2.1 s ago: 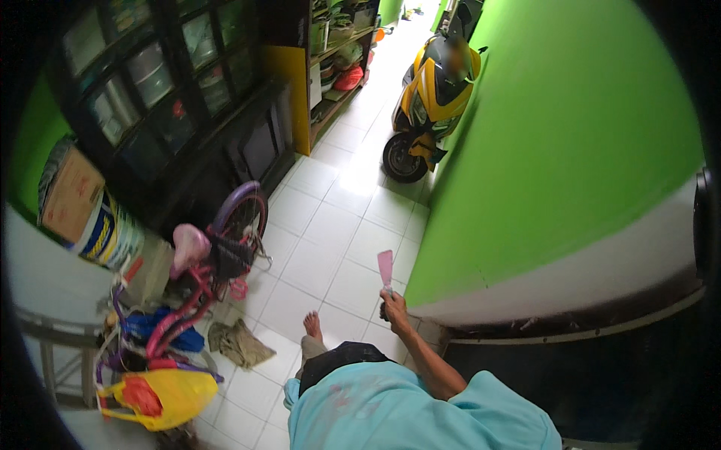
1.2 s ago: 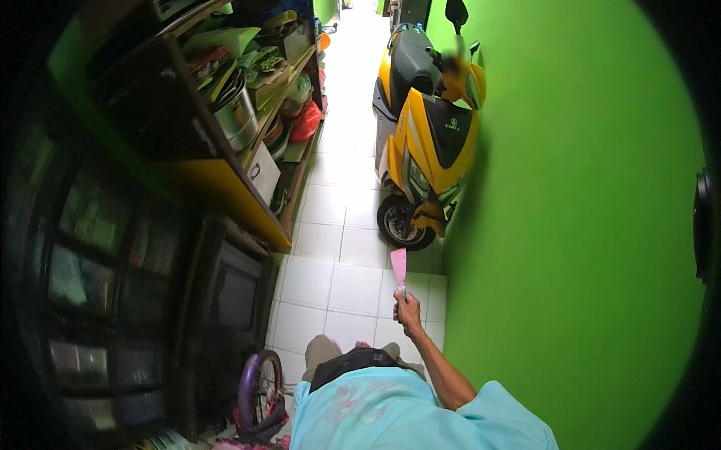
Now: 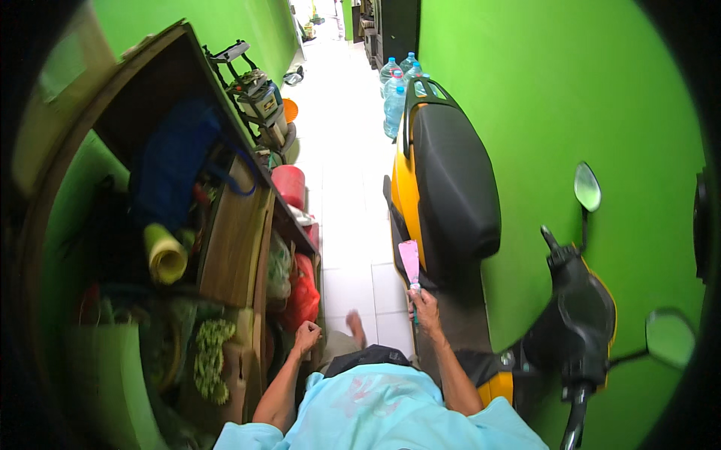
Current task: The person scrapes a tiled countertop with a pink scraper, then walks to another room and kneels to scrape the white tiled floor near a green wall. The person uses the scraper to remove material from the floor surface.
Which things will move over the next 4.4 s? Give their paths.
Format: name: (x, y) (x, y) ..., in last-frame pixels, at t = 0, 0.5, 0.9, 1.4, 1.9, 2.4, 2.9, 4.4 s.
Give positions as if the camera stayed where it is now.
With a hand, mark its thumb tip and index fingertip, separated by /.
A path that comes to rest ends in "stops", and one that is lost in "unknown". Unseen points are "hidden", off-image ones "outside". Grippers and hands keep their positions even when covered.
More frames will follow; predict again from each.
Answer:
pink scraper: (412, 278) (394, 164) (385, 98) (378, 67) (369, 47) (360, 34) (360, 33) (350, 29)
brown room door: hidden (298, 13) (298, 13) (298, 13) (298, 13) (298, 13) (298, 13) (316, 6)
left hand: (320, 326)/(317, 328) (343, 181)/(340, 181) (307, 151)/(304, 155) (308, 100)/(307, 104) (314, 55)/(314, 59) (293, 34)/(291, 36) (290, 16)/(289, 21) (318, 2)/(317, 2)
right hand: (412, 291)/(408, 296) (390, 172)/(388, 177) (381, 102)/(381, 107) (373, 69)/(372, 72) (365, 49)/(365, 52) (359, 35)/(359, 36) (357, 34)/(357, 36) (347, 29)/(345, 30)

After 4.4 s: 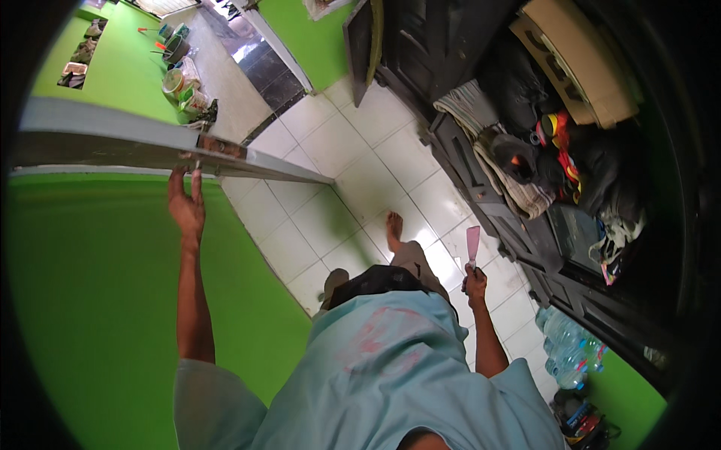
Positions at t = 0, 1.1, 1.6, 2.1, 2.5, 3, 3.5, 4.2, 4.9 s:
pink scraper: (472, 254) (381, 207) (374, 158) (392, 170) (387, 159) (388, 156) (390, 153) (392, 142) (397, 135)
brown room door: (191, 152) (204, 104) (267, 103) stops
dark wooden board: (359, 51) (359, 51) (359, 51) (359, 51) (363, 69) (331, 50) (334, 80) stops
left hand: (195, 174)/(184, 168) (222, 10)/(216, 13) unknown
right hand: (468, 266)/(466, 275) (380, 213)/(375, 226) (374, 169)/(378, 167) (394, 178)/(396, 181) (393, 181)/(397, 181) (395, 181)/(399, 183) (390, 164)/(393, 161) (392, 151)/(394, 153) (397, 145)/(399, 148)

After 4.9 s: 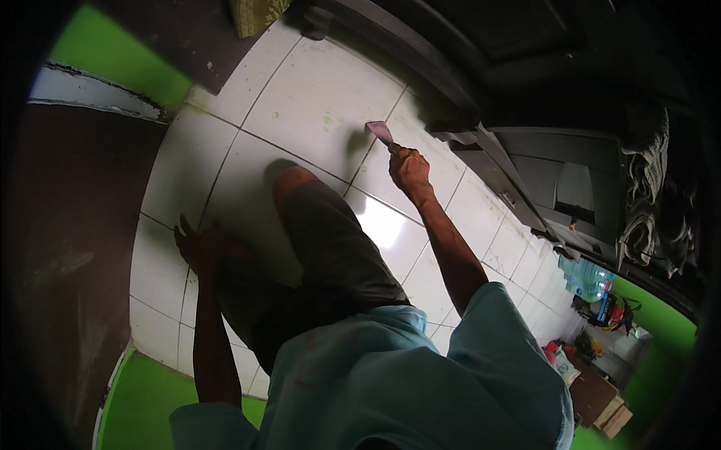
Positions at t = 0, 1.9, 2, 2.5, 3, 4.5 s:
pink scraper: (384, 137) (370, 170) (362, 163) (349, 145) (347, 145) (359, 129)
right hand: (396, 159)/(399, 163) (382, 184)/(384, 184) (379, 181)/(381, 180) (368, 166)/(370, 166) (361, 162)/(364, 164) (380, 152)/(385, 152)

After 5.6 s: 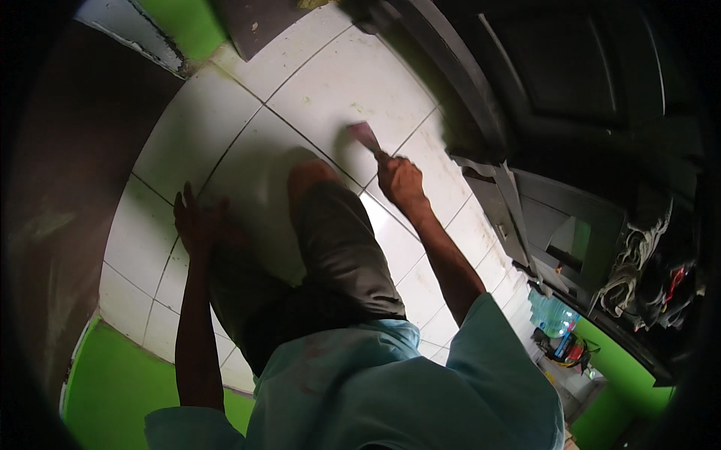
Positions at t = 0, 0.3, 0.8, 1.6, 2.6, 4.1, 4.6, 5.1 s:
pink scraper: (370, 141) (370, 138) (375, 121) (376, 136) (365, 128) (321, 108) (325, 121) (314, 107)
right hand: (381, 160)/(383, 158) (388, 158)/(387, 154) (387, 145)/(385, 142) (396, 155)/(397, 150) (390, 149)/(390, 139) (341, 130)/(338, 124) (344, 138)/(340, 134) (335, 129)/(333, 128)

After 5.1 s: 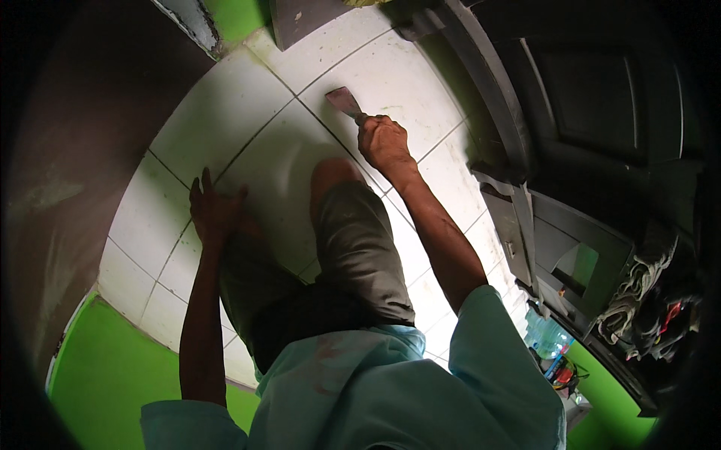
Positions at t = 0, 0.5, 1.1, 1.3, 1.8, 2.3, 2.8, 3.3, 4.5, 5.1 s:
pink scraper: (349, 106) (339, 102) (342, 61) (338, 77) (331, 57) (315, 76) (284, 82) (275, 54) (363, 117) (358, 143)
right hand: (368, 131)/(365, 129) (353, 124)/(355, 125) (349, 79)/(347, 85) (349, 89)/(349, 97) (338, 80)/(336, 87) (331, 96)/(330, 99) (300, 92)/(302, 96) (289, 66)/(290, 67) (373, 149)/(371, 146) (368, 166)/(364, 156)

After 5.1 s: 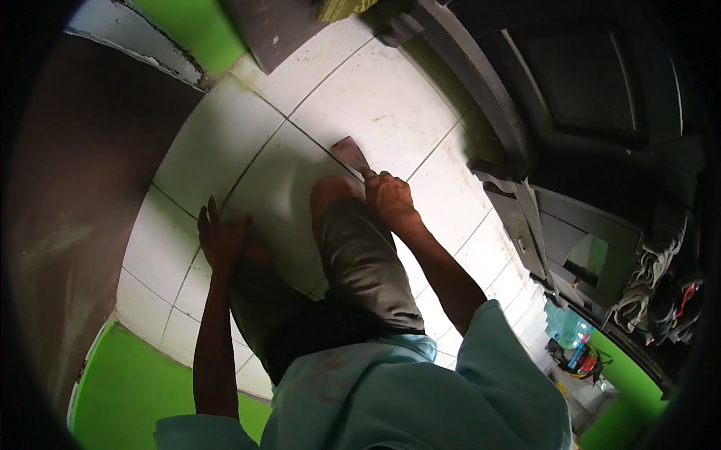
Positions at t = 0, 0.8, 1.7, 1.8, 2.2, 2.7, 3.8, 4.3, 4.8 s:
pink scraper: (355, 157) (387, 135) (394, 143) (393, 114) (391, 104) (390, 118) (395, 160) (405, 160) (411, 163)
right hand: (367, 180)/(363, 170) (400, 161)/(403, 159) (404, 163)/(405, 163) (404, 139)/(405, 140) (398, 128)/(398, 126) (401, 135)/(390, 119) (401, 188)/(405, 184) (411, 184)/(411, 180) (419, 184)/(423, 176)

